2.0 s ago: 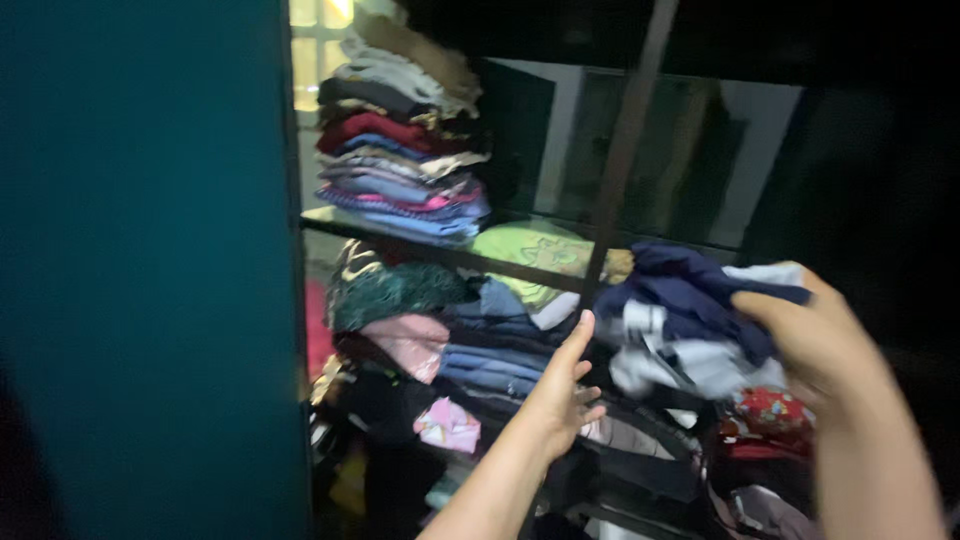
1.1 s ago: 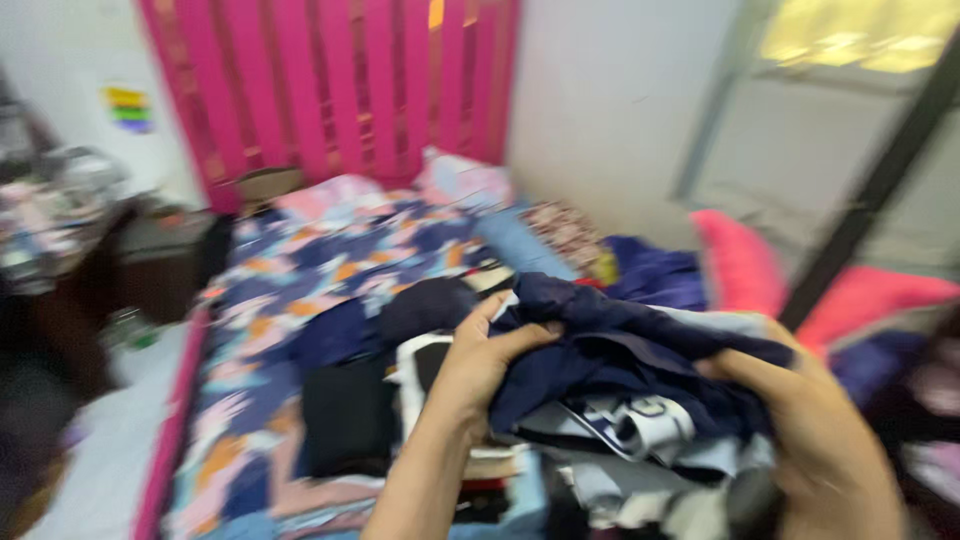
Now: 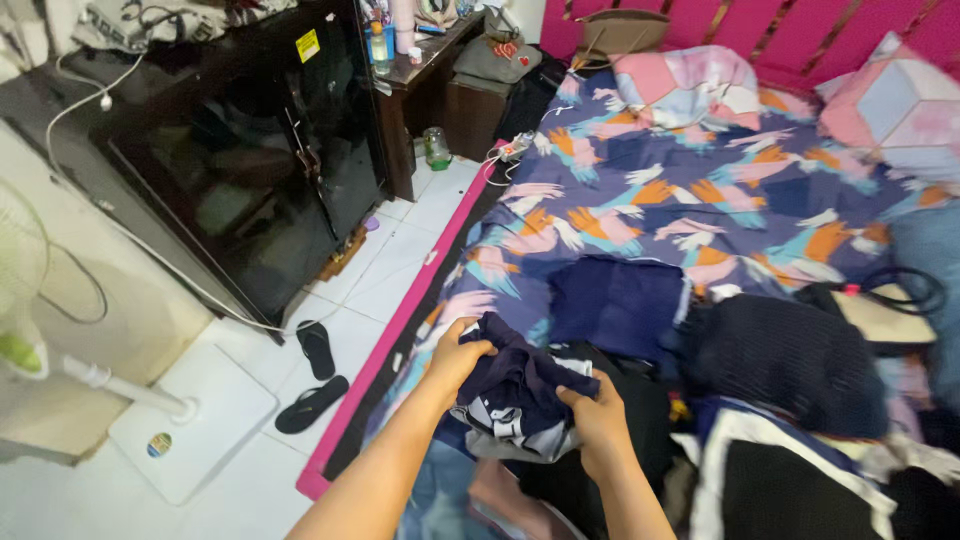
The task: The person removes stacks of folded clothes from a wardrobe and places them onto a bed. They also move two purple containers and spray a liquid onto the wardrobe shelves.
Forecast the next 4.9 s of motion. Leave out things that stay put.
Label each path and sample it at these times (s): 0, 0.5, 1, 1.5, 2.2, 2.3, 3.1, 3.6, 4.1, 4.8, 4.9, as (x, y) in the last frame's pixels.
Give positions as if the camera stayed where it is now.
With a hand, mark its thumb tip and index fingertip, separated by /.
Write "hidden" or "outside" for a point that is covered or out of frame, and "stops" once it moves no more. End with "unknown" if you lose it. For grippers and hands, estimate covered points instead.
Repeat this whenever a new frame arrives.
navy and grey clothes bundle: (519, 393) (507, 330) stops
left hand: (493, 347)/(484, 318) (509, 264)/(493, 247) (777, 280)/(803, 269) unknown
right hand: (562, 385)/(569, 367) (570, 312)/(591, 307) (870, 434)/(870, 413) unknown

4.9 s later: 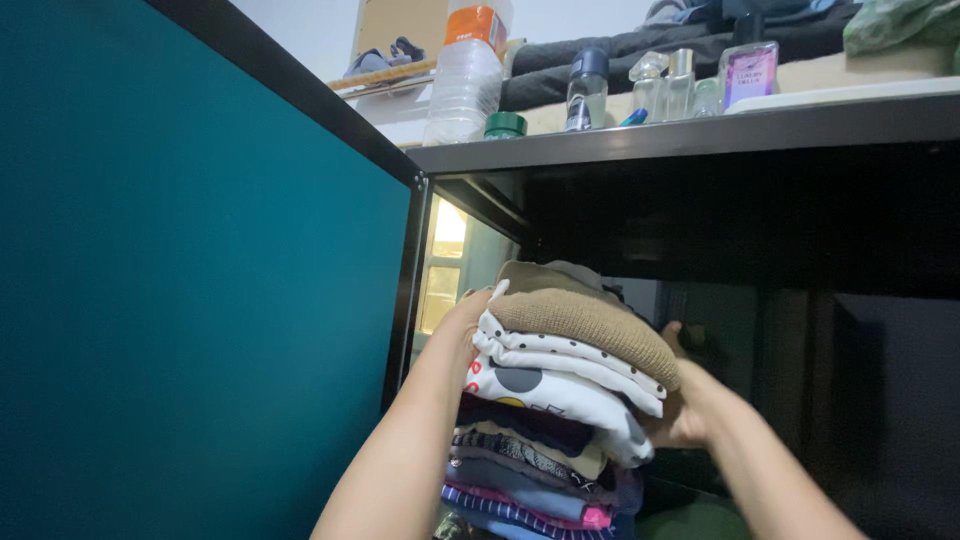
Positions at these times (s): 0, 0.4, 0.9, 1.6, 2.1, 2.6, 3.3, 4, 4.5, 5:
tan and white folded clothes stack: (570, 357) (594, 358) (681, 403) hidden hidden hidden hidden hidden hidden hidden
left hand: (506, 286)/(511, 288) (516, 276)/(521, 275) (523, 285)/(560, 298) unknown
right hand: (656, 318)/(609, 371) (679, 305)/(630, 357) (907, 359)/(780, 419) unknown

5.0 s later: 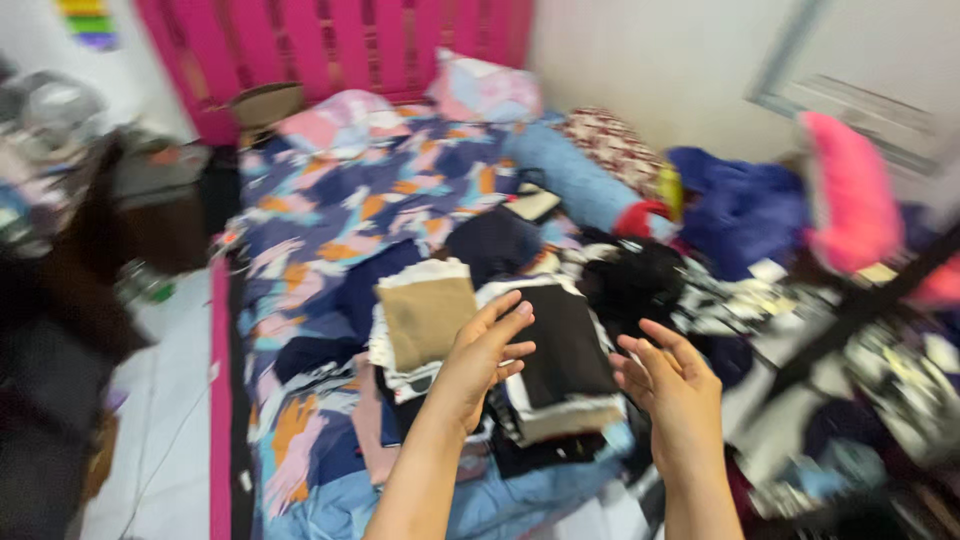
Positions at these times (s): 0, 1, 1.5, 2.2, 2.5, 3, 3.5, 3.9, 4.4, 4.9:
left hand: (523, 311)/(519, 300) outside outside outside outside outside outside outside outside unknown
right hand: (643, 344)/(642, 328) outside outside outside outside outside outside outside unknown

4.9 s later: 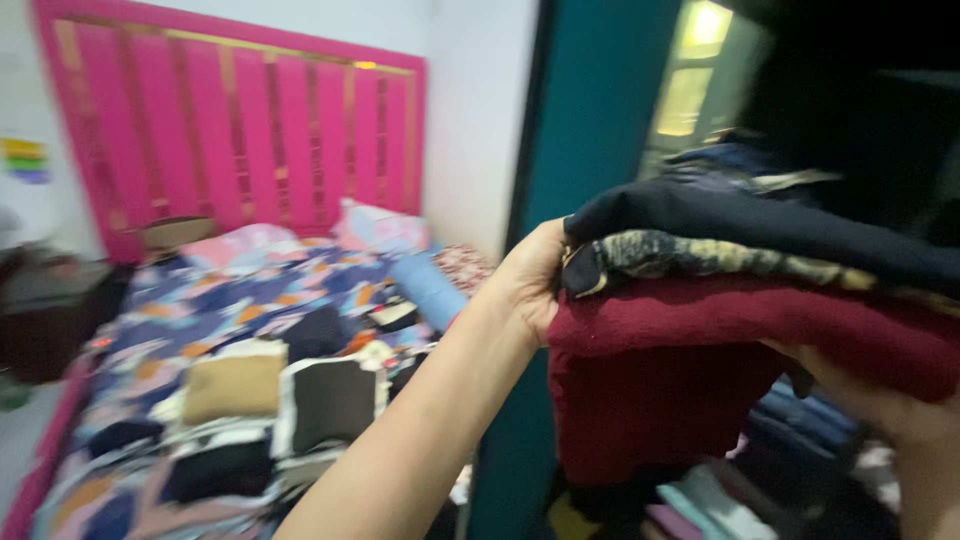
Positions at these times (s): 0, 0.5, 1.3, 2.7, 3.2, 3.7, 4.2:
black and maroon folded clothes stack: (750, 300) (283, 314) (239, 328) (323, 385) stops
left hand: (618, 211)/(649, 221) (42, 232)/(71, 253) (145, 292)/(161, 294) (292, 383)/(276, 403) (250, 330)/(273, 346) (230, 364)/(287, 381) (462, 376)/(511, 394)
right hand: (928, 319)/(829, 302) (432, 273)/(395, 273) (300, 292)/(289, 294) (357, 389)/(372, 387) (340, 357)/(355, 351) (347, 406)/(372, 392) (604, 467)/(619, 448)

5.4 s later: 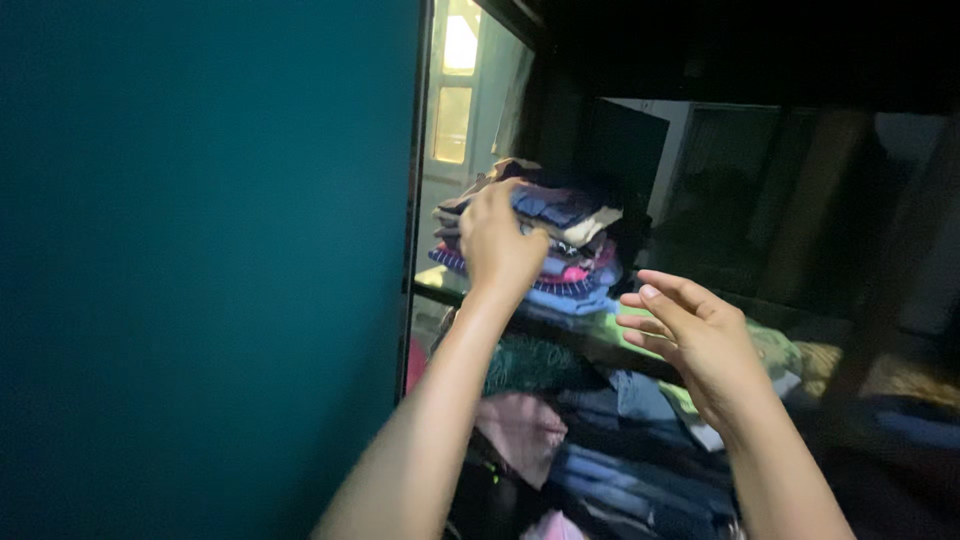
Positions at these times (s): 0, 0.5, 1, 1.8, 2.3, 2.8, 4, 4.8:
navy, cream and patterned folded clothes stack: (537, 210) (535, 211) (562, 212) (616, 240) (728, 333) outside hidden outside
left hand: (536, 236)/(513, 184) (555, 228)/(570, 202) (648, 245)/(654, 197) (541, 173)/(553, 191) (595, 262)/(603, 265) outside unknown
right hand: (647, 287)/(640, 273) (617, 242)/(607, 242) (622, 188)/(599, 190) (690, 227)/(673, 232) (820, 324)/(787, 323) outside unknown

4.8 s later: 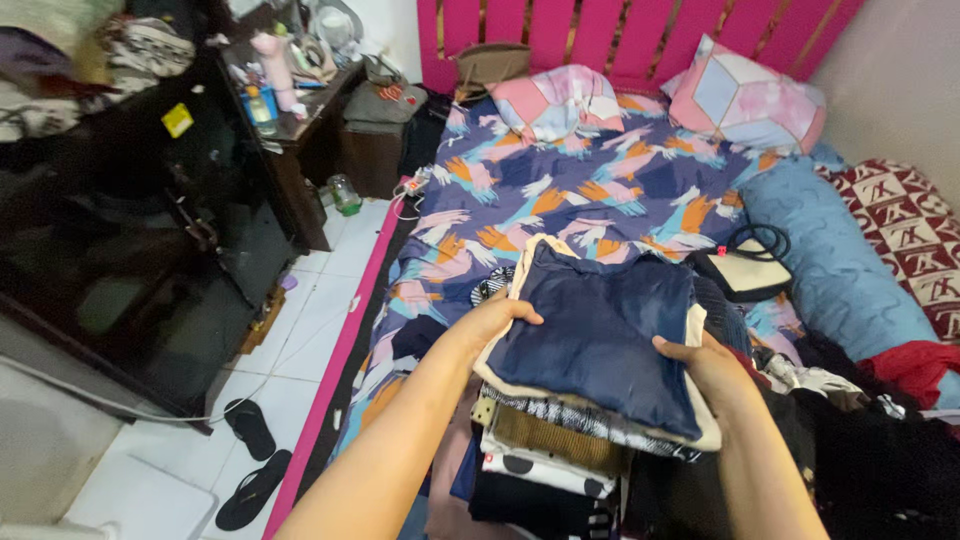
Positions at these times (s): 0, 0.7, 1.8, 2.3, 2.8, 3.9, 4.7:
navy, cream and patterned folded clothes stack: (597, 348) (582, 370) (598, 378) (598, 378) hidden hidden hidden
left hand: (535, 320)/(544, 292) (529, 366)/(516, 330) outside unknown
right hand: (656, 343)/(654, 324) (629, 391)/(653, 369) outside unknown

